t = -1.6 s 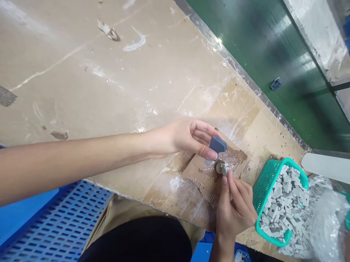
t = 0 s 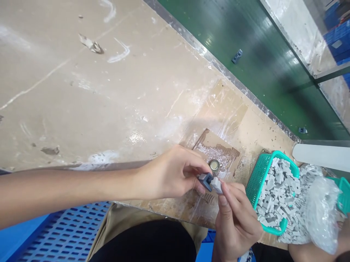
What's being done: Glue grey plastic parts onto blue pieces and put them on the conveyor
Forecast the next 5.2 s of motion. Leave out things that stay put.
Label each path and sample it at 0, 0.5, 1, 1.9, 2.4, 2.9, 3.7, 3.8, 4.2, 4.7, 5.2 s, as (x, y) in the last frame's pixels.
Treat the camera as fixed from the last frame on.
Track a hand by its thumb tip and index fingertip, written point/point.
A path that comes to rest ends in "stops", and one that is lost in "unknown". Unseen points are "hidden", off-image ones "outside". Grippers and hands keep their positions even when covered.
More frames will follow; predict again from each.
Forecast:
blue plastic piece: (206, 181) (204, 178) (197, 171) (245, 71) hidden hidden hidden hidden hidden hidden hidden
blue plastic piece: (237, 56) (237, 56) (237, 56) (237, 56) hidden hidden (213, 140) (211, 135) (214, 137) (213, 139) (213, 169)
small grey plastic part: (217, 186) (207, 176) (200, 166) (166, 37) outside stops
small grey plastic part: hidden hidden hidden hidden hidden hidden (226, 179) (225, 173) (219, 167) (216, 166) (232, 179)
left hand: (205, 184)/(215, 188) (205, 183)/(210, 189) (213, 182)/(205, 179) unknown
right hand: (222, 196)/(224, 188) (215, 194)/(213, 183) (221, 188)/(207, 160) unknown

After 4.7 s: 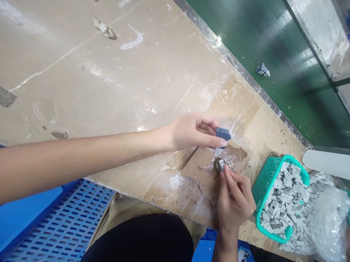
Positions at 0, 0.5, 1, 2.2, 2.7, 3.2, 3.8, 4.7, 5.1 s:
blue plastic piece: (223, 136) (220, 168) (220, 179) (232, 165) hidden hidden hidden hidden hidden
blue plastic piece: (262, 70) (262, 70) (262, 70) (262, 70) (262, 70) outside (284, 59) (217, 134) (216, 137)
small grey plastic part: (221, 164) (239, 180) (225, 179) (245, 164) hidden hidden hidden hidden hidden
small grey plastic part: hidden hidden hidden hidden hidden hidden (324, 210) (224, 166) (222, 164)
left hand: (228, 147)/(222, 140) (226, 180)/(226, 174) (223, 189)/(231, 189) (238, 170)/(224, 168) outside outside (248, 74)/(239, 45) (220, 145)/(223, 135) (220, 149)/(221, 141)
right hand: (224, 176)/(226, 168) (242, 189)/(251, 179) (234, 193)/(239, 184) (233, 178)/(228, 146) unknown

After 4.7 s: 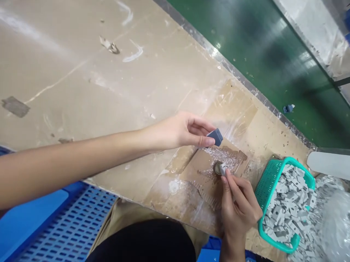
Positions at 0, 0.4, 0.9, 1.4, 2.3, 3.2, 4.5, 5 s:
blue plastic piece: (215, 137) (215, 140) (216, 172) (216, 182) (216, 171) (216, 170) outside outside
blue plastic piece: (289, 108) (289, 108) (289, 108) (289, 108) (289, 108) (289, 108) (289, 108) outside
small grey plastic part: (223, 170) (220, 168) (244, 186) (228, 183) (225, 167) (220, 162) hidden outside
left hand: (216, 148)/(219, 138) (216, 152)/(218, 144) (214, 178)/(221, 173) (214, 186)/(224, 187) (228, 174)/(223, 172) (224, 162)/(223, 168) outside (233, 28)/(227, 20)
right hand: (225, 179)/(227, 172) (223, 179)/(224, 171) (240, 196)/(248, 188) (226, 196)/(235, 186) (231, 194)/(227, 158) (285, 228)/(260, 167) (290, 214)/(285, 200) (293, 212)/(287, 205)

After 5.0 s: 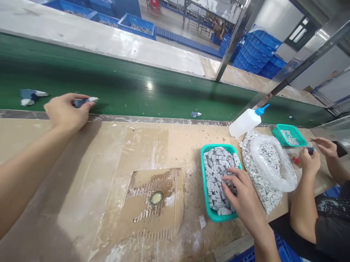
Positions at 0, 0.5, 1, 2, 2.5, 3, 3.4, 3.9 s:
blue plastic piece: (82, 103) (82, 179) (82, 198) (111, 191) (122, 199) (137, 228) (132, 229) (84, 236)
small grey plastic part: hidden hidden (165, 230) (99, 224) (186, 192) (40, 260) outside (47, 243)
left hand: (96, 102)/(90, 99) (113, 178)/(106, 170) (108, 198)/(115, 187) (98, 211)/(106, 201) (111, 218)/(119, 206) (122, 244)/(127, 236) (117, 242)/(128, 242) (93, 231)/(112, 230)
right hand: (225, 183)/(222, 180) (224, 184)/(221, 180) (198, 217)/(197, 200) (160, 209)/(142, 205) (262, 202)/(257, 170) (149, 233)/(136, 224) (140, 237)/(108, 236) (120, 229)/(108, 210)

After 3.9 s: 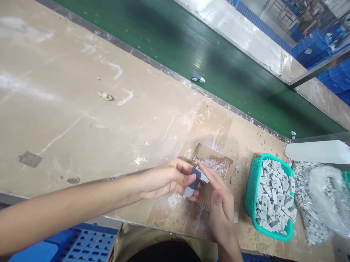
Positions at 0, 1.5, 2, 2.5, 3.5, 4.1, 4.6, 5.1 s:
blue plastic piece: (195, 179) (189, 37) (189, 37) (189, 37) hidden hidden hidden hidden
blue plastic piece: (197, 77) hidden hidden (175, 140) (193, 164) (196, 189) (197, 196) (186, 181)
small grey plastic part: (203, 177) (191, 36) (191, 36) (191, 36) hidden hidden hidden hidden
small grey plastic part: hidden hidden hidden (262, 204) (212, 174) (216, 186) (198, 190) (198, 177)
right hand: (216, 190)/(200, 167) (263, 177)/(256, 175) (268, 181)/(264, 175) (265, 211)/(264, 195) (216, 185)/(212, 175) (218, 195)/(220, 184) (206, 200)/(200, 189) (207, 191)/(197, 177)

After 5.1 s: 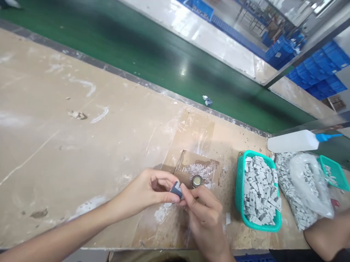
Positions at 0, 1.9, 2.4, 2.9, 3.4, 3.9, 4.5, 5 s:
blue plastic piece: (176, 191) (129, 57) stops
blue plastic piece: (207, 100) (195, 88) (201, 132) (187, 161) (169, 161) (171, 164) (178, 171) (186, 191)
small grey plastic part: (178, 186) (135, 58) stops
small grey plastic part: hidden hidden hidden (267, 201) (213, 177) (201, 180) (197, 180) (203, 191)
left hand: (182, 200)/(181, 195) (201, 91)/(186, 92) (193, 113)/(193, 129) (191, 168)/(182, 164) (180, 167)/(177, 165) (179, 166)/(180, 168) (181, 179)/(181, 178) (186, 201)/(187, 198)
right hand: (189, 198)/(176, 185) (294, 215)/(288, 203) (255, 185)/(252, 179) (271, 207)/(257, 192) (214, 184)/(213, 171) (204, 188)/(204, 178) (201, 190)/(196, 182) (206, 196)/(206, 188)

